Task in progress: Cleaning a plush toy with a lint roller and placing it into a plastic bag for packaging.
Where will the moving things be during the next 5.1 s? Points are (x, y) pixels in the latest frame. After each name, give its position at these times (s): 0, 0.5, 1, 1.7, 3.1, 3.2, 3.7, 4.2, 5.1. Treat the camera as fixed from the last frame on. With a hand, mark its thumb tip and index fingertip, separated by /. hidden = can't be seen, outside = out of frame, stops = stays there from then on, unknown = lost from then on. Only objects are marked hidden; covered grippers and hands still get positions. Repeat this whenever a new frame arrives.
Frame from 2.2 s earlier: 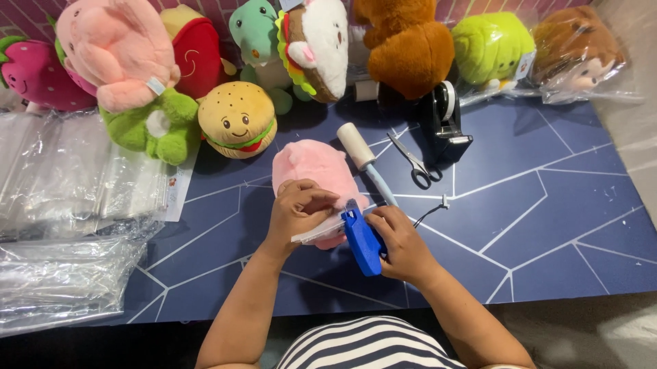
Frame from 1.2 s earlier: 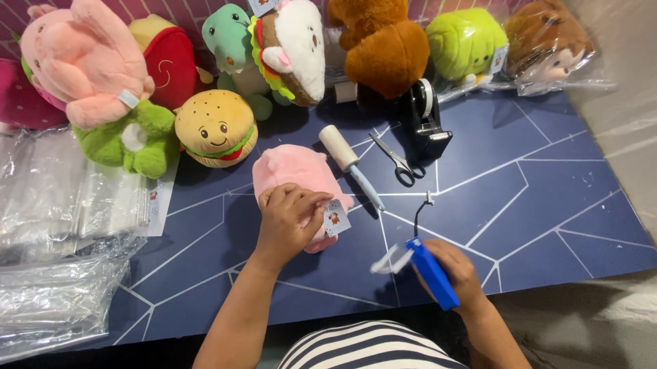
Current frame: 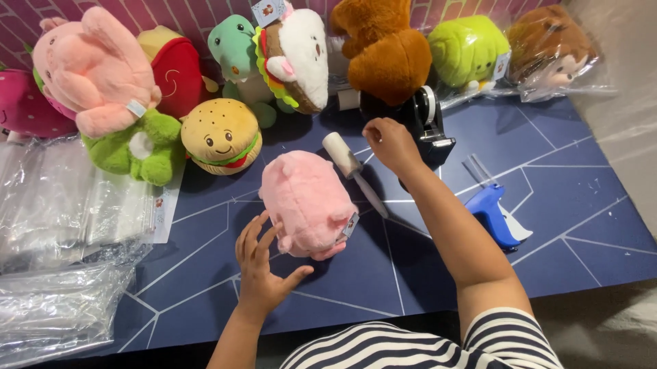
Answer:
pink pig plush toy: (307, 204) (307, 204) (307, 204) (307, 204) (428, 238) (449, 251) (329, 300) (326, 298) (310, 269)
clear plastic bag: hidden (39, 312) (38, 323) (198, 324) (216, 269) (228, 259) (238, 226) (241, 226) (236, 235)
left hand: (312, 268)/(279, 227) (115, 300)/(94, 298) (19, 366)/outside (137, 323)/(100, 336) (273, 318)/(254, 289) (283, 322)/(272, 295) (270, 224)/(270, 216) (297, 236)/(292, 223) (260, 244)/(279, 227)
right hand: (368, 134)/(365, 136) (367, 174)/(363, 174) (368, 259)/(364, 257) (249, 286)/(242, 289) (463, 251)/(461, 162) (488, 267)/(487, 178) (363, 335)/(324, 255) (347, 330)/(305, 274) (299, 291)/(309, 239)

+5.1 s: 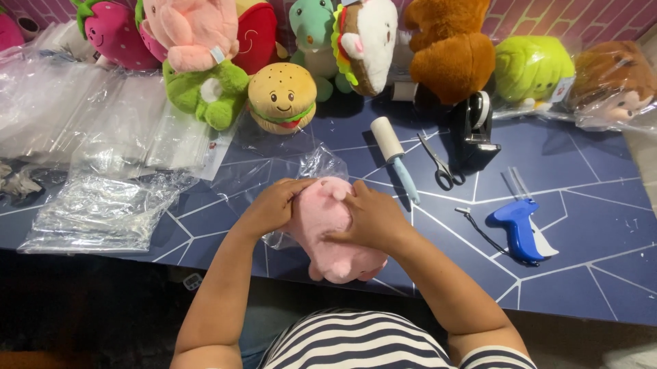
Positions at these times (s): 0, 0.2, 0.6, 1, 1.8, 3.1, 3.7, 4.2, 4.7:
pink pig plush toy: (337, 230) (336, 234) (335, 226) (333, 234) (327, 237) (323, 189) (308, 177) (309, 171) (311, 179)
clear plastic bag: (279, 182) (275, 171) (286, 167) (287, 173) (301, 161) (317, 190) (303, 181) (307, 181) (305, 186)
left hand: (297, 196)/(317, 185) (310, 204)/(322, 187) (324, 205)/(311, 189) (300, 219)/(303, 215) (295, 262)/(291, 231) (320, 238)/(305, 259) (323, 227)/(314, 232) (318, 218)/(300, 225) (325, 148)/(328, 124)
right hand: (325, 243)/(342, 203) (322, 202)/(340, 195) (326, 202)/(352, 185) (348, 232)/(342, 192) (365, 228)/(358, 206) (360, 232)/(371, 222) (343, 211)/(356, 197) (359, 239)/(350, 243) (304, 244)/(285, 238)

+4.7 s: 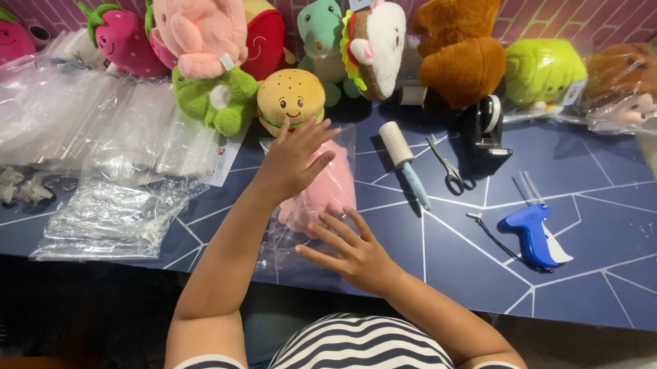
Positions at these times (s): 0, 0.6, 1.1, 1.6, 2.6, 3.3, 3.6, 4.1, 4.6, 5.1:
clear plastic bag: (312, 200) (312, 200) (312, 200) (331, 202) (332, 210) (332, 214) (333, 208) (330, 219) stops
left hand: (337, 155)/(340, 131) (329, 171)/(303, 129) (280, 255)/(282, 254) (280, 283)/(290, 285) (297, 253)/(298, 256) (293, 242)/(285, 237) (302, 246)/(293, 236) (275, 269)/(271, 257) (293, 288)/(296, 295) (295, 305)/(295, 303)
right hand: (318, 253)/(298, 246) (376, 240)/(416, 199) (390, 232)/(389, 221) (397, 253)/(380, 234) (335, 285)/(325, 282) (330, 303)/(328, 306) (313, 293)/(311, 295) (440, 247)/(431, 245) (402, 267)/(407, 262) (412, 262)/(410, 263)

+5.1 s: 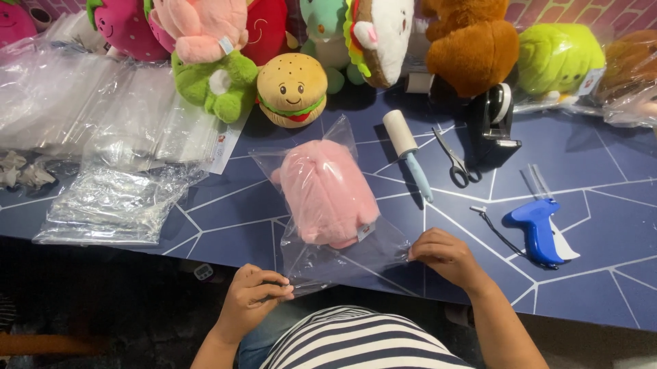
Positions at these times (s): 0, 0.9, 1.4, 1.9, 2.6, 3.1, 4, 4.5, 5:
clear plastic bag: (328, 208) (329, 203) (329, 202) (327, 199) (327, 199) (325, 195) stops
left hand: (292, 296)/(292, 294) (286, 280)/(291, 279) (287, 280)/(293, 267) (291, 279)/(286, 262) (287, 270)/(288, 269) (282, 256)/(284, 272) (286, 253)/(276, 270) (286, 256)/(282, 266) (286, 256)/(249, 225)
right hand: (412, 256)/(410, 258) (407, 241)/(404, 246) (408, 236)/(402, 239) (411, 241)/(391, 237) (395, 241)/(395, 245) (390, 234)/(388, 235) (385, 230)/(392, 239) (384, 231)/(388, 236) (392, 227)/(402, 211)

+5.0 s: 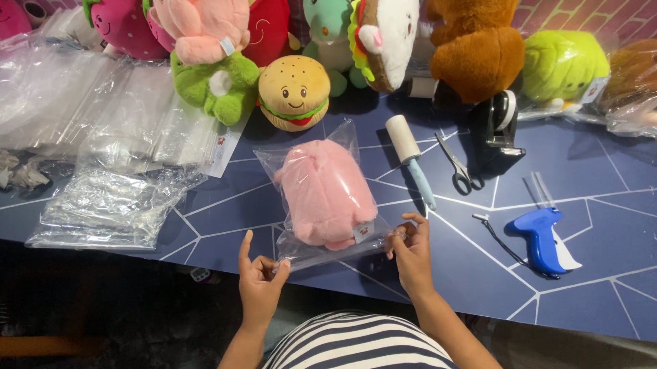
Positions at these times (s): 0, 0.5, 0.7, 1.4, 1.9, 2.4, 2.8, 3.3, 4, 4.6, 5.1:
left hand: (286, 263)/(248, 232) (280, 255)/(276, 237) (301, 261)/(292, 240) (332, 252)/(349, 254) (333, 252)/(357, 257) (307, 262)/(310, 254) (295, 266)/(287, 258) (294, 265)/(289, 258) (284, 254)/(262, 228) (280, 253)/(272, 235) (334, 250)/(338, 251)
right hand: (393, 234)/(404, 218) (388, 232)/(396, 225) (386, 231)/(393, 227) (399, 227)/(405, 218) (358, 252)/(348, 250) (358, 251)/(350, 250) (361, 246)/(355, 245) (364, 254)/(359, 250) (354, 250)/(350, 246) (348, 252)/(349, 249) (351, 246)/(350, 245)

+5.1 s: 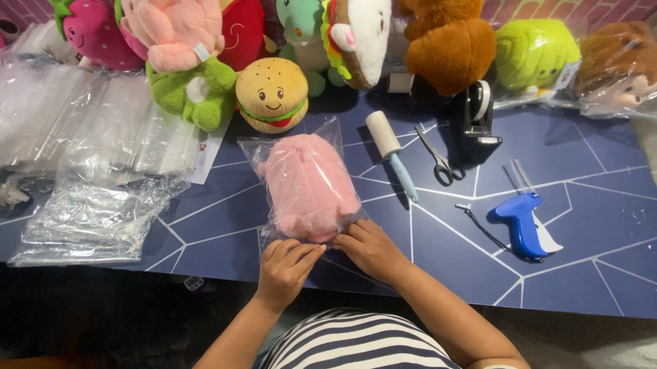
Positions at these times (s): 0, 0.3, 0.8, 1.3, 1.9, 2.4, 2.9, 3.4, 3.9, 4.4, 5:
left hand: (318, 248)/(322, 249) (320, 244)/(324, 246) (324, 244)/(331, 244) (325, 241)/(333, 241) (325, 236)/(333, 236) (324, 235)/(330, 235) (322, 235)/(326, 235) (322, 235)/(321, 237) stops
right hand: (335, 243)/(334, 242) (350, 256)/(353, 226) (489, 113)/(483, 128) (486, 112)/(480, 133) (492, 149)/(489, 178) (486, 158)/(495, 173) (360, 253)/(354, 249) (344, 234)/(333, 238) (334, 224)/(329, 225) (332, 228)/(330, 225) (325, 220)/(331, 208)

